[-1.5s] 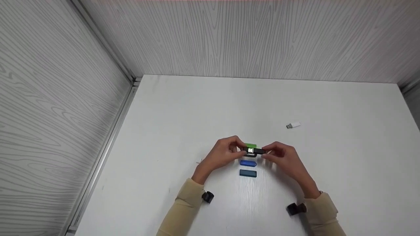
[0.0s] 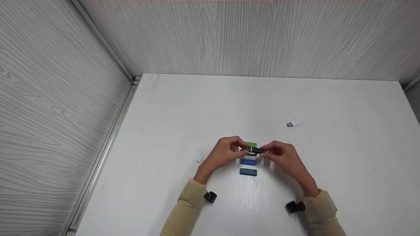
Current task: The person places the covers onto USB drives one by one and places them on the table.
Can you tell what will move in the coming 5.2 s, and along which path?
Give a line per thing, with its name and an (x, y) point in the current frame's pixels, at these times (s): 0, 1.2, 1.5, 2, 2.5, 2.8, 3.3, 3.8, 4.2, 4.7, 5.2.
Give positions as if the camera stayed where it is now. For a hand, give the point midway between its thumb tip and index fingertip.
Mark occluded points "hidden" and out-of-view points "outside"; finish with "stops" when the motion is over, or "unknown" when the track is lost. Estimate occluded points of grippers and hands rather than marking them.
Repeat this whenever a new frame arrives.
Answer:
black USB drive: (257, 150) (256, 139) (255, 136) stops
black USB cap: (248, 149) (248, 137) (248, 135) (246, 135) stops
left hand: (245, 147) (245, 134) (245, 133) (242, 132) (241, 132) (241, 133) (241, 133) (237, 129) (227, 128) (211, 141) (197, 154)
right hand: (257, 149) (257, 137) (257, 135) (254, 134) (254, 134) (254, 135) (254, 134) (256, 133) (266, 131) (277, 129) (279, 128)

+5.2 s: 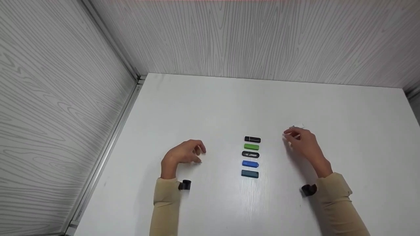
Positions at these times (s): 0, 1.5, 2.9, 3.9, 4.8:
white USB drive: (297, 126) (297, 126) (297, 126) (294, 127) (276, 137)
white USB cap: hidden (201, 158) (205, 150) (210, 147) (216, 147)
left hand: (199, 154) (199, 156) (203, 149) (208, 146) (215, 145)
right hand: (282, 132) (300, 125) (300, 122) (296, 126) (280, 136)

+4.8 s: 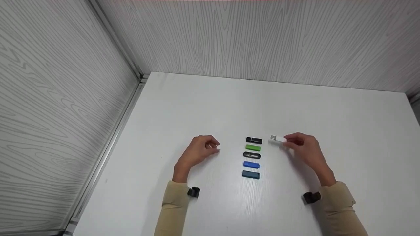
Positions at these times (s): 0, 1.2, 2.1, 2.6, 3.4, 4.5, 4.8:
white USB drive: (278, 138) (260, 148) (254, 152) (255, 152) (254, 153) (257, 145) (257, 139)
white USB cap: (218, 147) (238, 148) (243, 150) (244, 151) (246, 152) (250, 144) (251, 138)
left hand: (216, 145) (235, 146) (240, 148) (241, 149) (243, 150) (247, 142) (248, 135)
right hand: (282, 138) (262, 148) (256, 150) (255, 151) (255, 152) (258, 145) (259, 138)

